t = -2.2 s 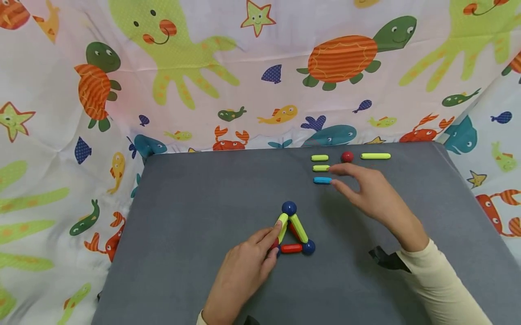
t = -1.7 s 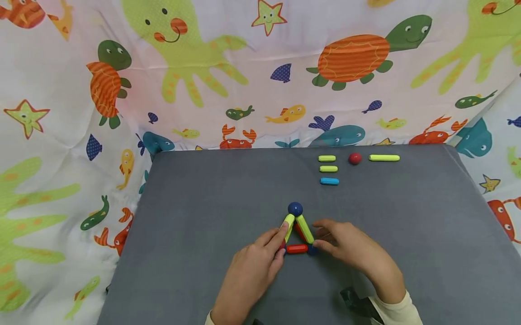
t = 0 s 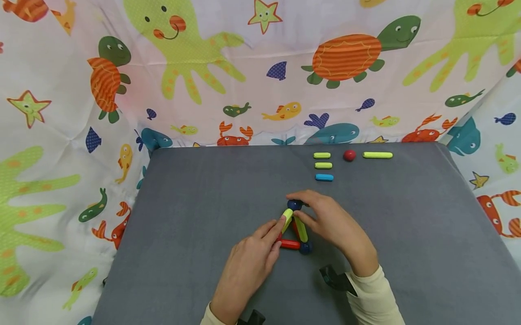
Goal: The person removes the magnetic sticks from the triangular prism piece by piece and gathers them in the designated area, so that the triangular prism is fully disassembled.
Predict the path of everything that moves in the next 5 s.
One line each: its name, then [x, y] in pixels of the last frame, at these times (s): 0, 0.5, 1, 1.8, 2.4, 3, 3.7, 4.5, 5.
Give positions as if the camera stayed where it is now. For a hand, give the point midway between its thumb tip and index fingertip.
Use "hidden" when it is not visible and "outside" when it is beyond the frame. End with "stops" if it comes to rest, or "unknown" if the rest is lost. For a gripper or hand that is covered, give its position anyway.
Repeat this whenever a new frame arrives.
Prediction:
dark blue magnetic ball: [295, 205] [296, 203] [296, 203] [295, 204] [295, 203] [296, 202] [298, 203] [338, 180] [355, 172]
short lime magnetic stick: [287, 219] [286, 219] [286, 218] [285, 218] [285, 217] [286, 217] [286, 219] [280, 215] [275, 213]
triangular magnetic stick-and-ball structure: [291, 236] [292, 236] [292, 235] [290, 236] [290, 236] [290, 236] [290, 237] [284, 235] [280, 234]
left hand: [285, 231] [285, 231] [285, 231] [285, 231] [284, 231] [284, 231] [285, 231] [278, 225] [268, 220]
right hand: [292, 207] [294, 206] [294, 204] [294, 206] [294, 204] [296, 203] [297, 202] [335, 181] [354, 172]

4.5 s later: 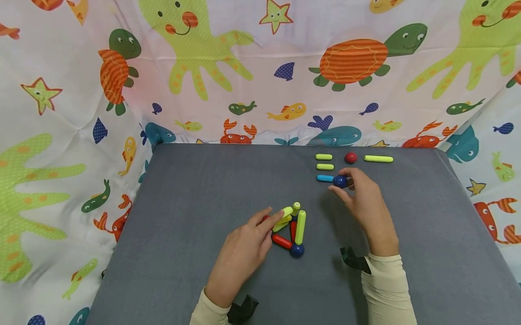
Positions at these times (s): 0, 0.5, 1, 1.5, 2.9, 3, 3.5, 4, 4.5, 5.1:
dark blue magnetic ball: [340, 181] [357, 174] [355, 171] stops
long lime magnetic stick: [300, 227] [300, 227] [300, 227] [300, 227] [300, 227] [294, 226] [292, 228] [294, 239] [301, 245] [311, 239]
left hand: [281, 223] [271, 218] stops
right hand: [337, 182] [356, 174] [353, 171] [351, 172] [299, 233] [296, 236] [287, 241] [287, 249] [290, 252] [297, 242]

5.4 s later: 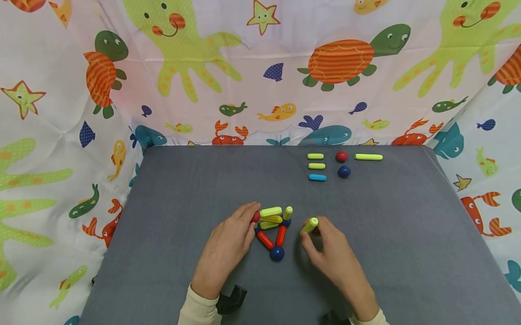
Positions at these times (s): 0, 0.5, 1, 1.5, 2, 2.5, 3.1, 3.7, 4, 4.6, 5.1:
long lime magnetic stick: [310, 226] [347, 207] [378, 185] [377, 173] [370, 172] [369, 172] [365, 171] [372, 171] stops
right hand: [305, 230] [345, 207] [378, 189] [380, 176] [372, 173] [372, 170] [359, 169] [288, 193] [270, 210] [263, 216] [263, 216]

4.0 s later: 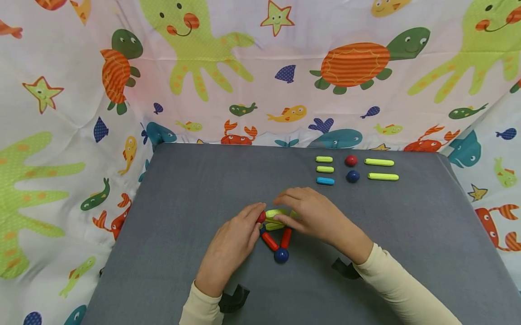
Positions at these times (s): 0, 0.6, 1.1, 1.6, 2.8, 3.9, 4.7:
short lime magnetic stick: [276, 213] [273, 214] [272, 216] [272, 217] [319, 190] [324, 193] [324, 194]
right hand: [277, 212] [270, 217] [270, 218] [269, 217] [312, 191] [324, 194] [324, 195]

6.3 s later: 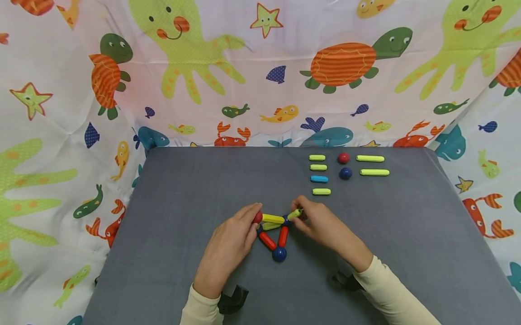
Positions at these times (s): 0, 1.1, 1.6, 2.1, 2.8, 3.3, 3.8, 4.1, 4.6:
short lime magnetic stick: [295, 214] [298, 218] [298, 219] [300, 219] [318, 206] [321, 205] stops
right hand: [293, 215] [295, 221] [294, 221] [297, 220] [320, 206] [323, 205] [322, 204] [321, 204] [295, 217]

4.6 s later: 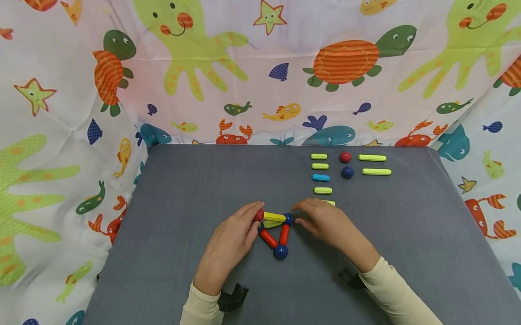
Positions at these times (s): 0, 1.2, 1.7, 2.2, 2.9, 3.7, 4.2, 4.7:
red magnetic ball: [259, 215] [262, 215] [262, 215] [260, 217] [260, 218] [260, 218] [261, 216] [278, 208]
left hand: [264, 215] [267, 225] stops
right hand: [296, 215] [290, 224] [265, 216] [260, 219] [260, 220] [259, 221] [260, 219] [275, 212]

